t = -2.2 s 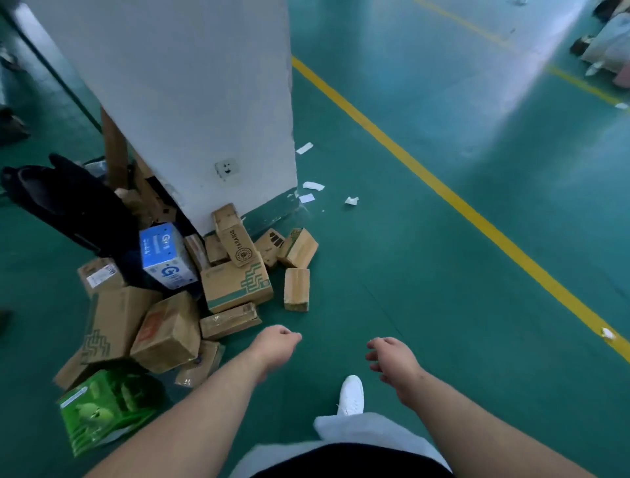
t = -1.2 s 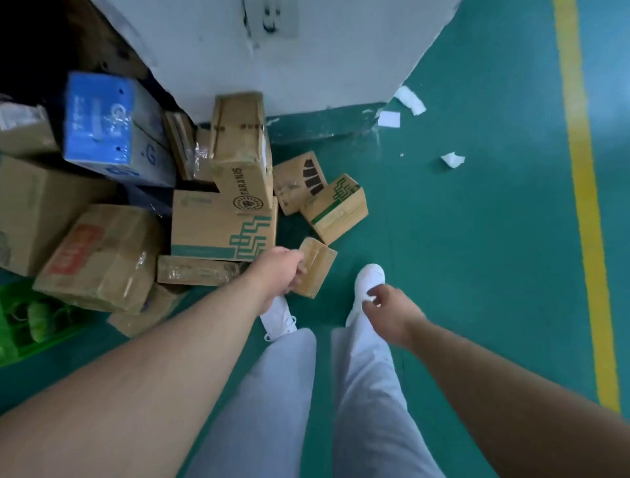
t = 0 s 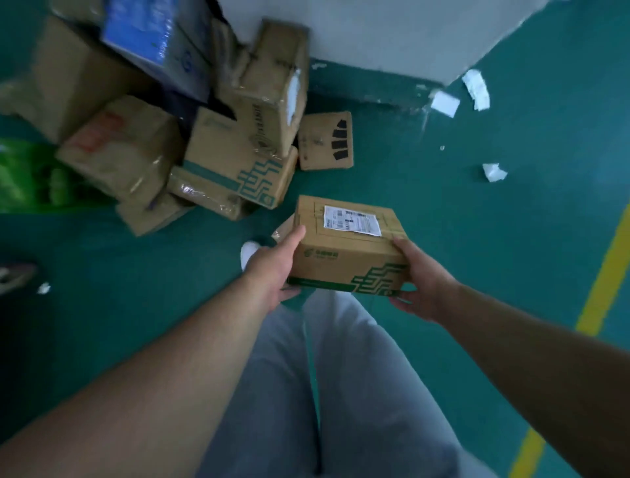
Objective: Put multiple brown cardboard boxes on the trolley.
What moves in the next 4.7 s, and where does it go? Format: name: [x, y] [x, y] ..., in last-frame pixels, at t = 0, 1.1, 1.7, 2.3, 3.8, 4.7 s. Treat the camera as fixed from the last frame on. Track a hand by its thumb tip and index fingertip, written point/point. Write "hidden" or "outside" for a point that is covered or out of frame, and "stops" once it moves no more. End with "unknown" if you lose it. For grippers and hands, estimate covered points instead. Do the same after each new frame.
small brown box with green print and white label: [348, 245] outside outside outside outside outside
left hand: [303, 216]/[296, 243] outside outside outside outside outside
right hand: [390, 237]/[388, 255] outside outside outside outside outside

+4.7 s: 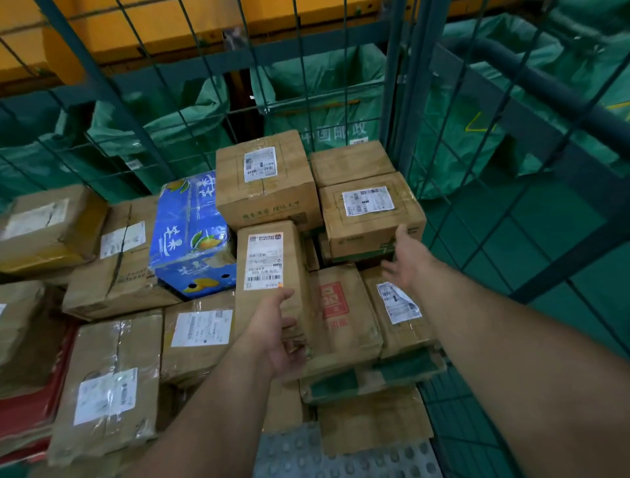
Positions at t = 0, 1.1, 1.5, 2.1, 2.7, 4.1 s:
left hand: [297, 290]/[304, 321] outside unknown
right hand: [400, 227]/[391, 244] outside unknown

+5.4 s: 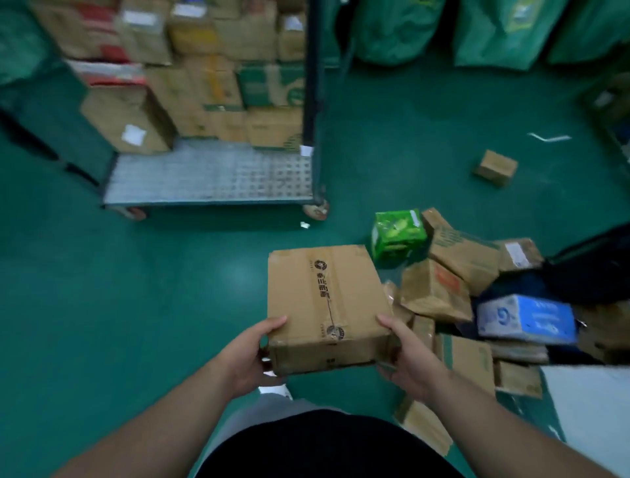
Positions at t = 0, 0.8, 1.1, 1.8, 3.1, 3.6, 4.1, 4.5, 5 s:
square brown box with black Taranis logo: [327, 307] [201, 201] [166, 141] [132, 81] [189, 41] [189, 43] [191, 32] outside outside
left hand: [290, 321]/[292, 332] [150, 197]/[160, 208] [119, 136]/[129, 146] [87, 63]/[98, 75] [164, 43]/[169, 55] [163, 46]/[167, 62] [175, 30]/[174, 46] outside/[225, 13] outside
right hand: [375, 318]/[368, 321] [226, 190]/[232, 211] [198, 130]/[200, 144] [153, 76]/[159, 93] [205, 39]/[211, 55] [205, 41]/[218, 63] [220, 31]/[216, 46] [268, 13]/[265, 24] outside

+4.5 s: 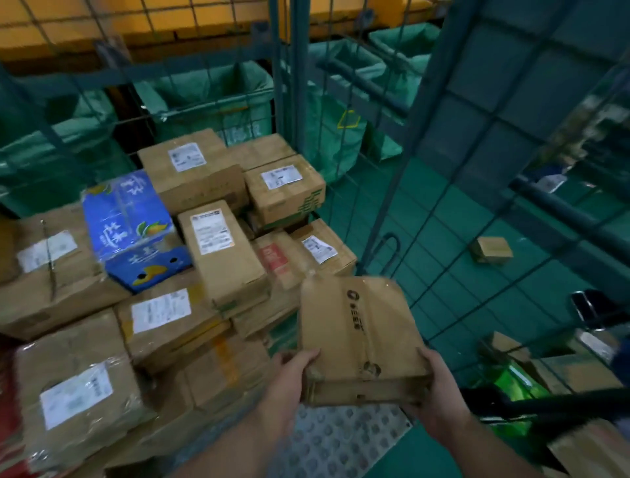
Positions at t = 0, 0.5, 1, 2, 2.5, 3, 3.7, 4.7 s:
square brown box with black Taranis logo: [361, 338] [324, 246] [302, 235] [312, 251] [328, 241] [309, 169] [290, 157] [280, 139]
left hand: [322, 344]/[310, 354] [290, 278]/[290, 280] [261, 277]/[264, 285] [298, 342]/[301, 359] [318, 264]/[312, 279] [275, 188]/[283, 205] [266, 213]/[259, 220] [290, 230]/[289, 231]
right hand: [417, 345]/[402, 350] [359, 242]/[369, 252] [346, 242]/[341, 256] [343, 322]/[333, 334] [367, 257]/[360, 273] [331, 197]/[331, 209] [303, 152]/[317, 180] [285, 163]/[286, 169]

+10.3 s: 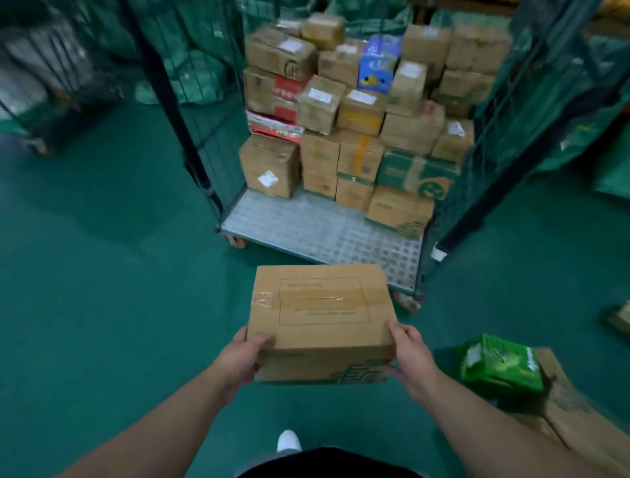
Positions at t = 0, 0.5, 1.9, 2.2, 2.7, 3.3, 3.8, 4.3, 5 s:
large brown postal box with green pattern: [321, 321] [322, 242] [325, 136] [333, 152] [385, 206] [405, 217] [406, 215] [405, 207] [395, 174]
left hand: [271, 333]/[270, 329] [282, 244]/[278, 243] [294, 135]/[293, 136] [300, 159]/[303, 156] [356, 220]/[357, 220] [379, 218]/[376, 222] [387, 203]/[381, 208] [385, 195]/[373, 200] [327, 190]/[320, 192]
right hand: [391, 321]/[385, 332] [376, 239]/[373, 248] [361, 145]/[357, 161] [360, 174]/[360, 179] [404, 217]/[415, 225] [416, 237]/[411, 248] [415, 236]/[409, 243] [405, 233]/[401, 240] [330, 220]/[325, 221]

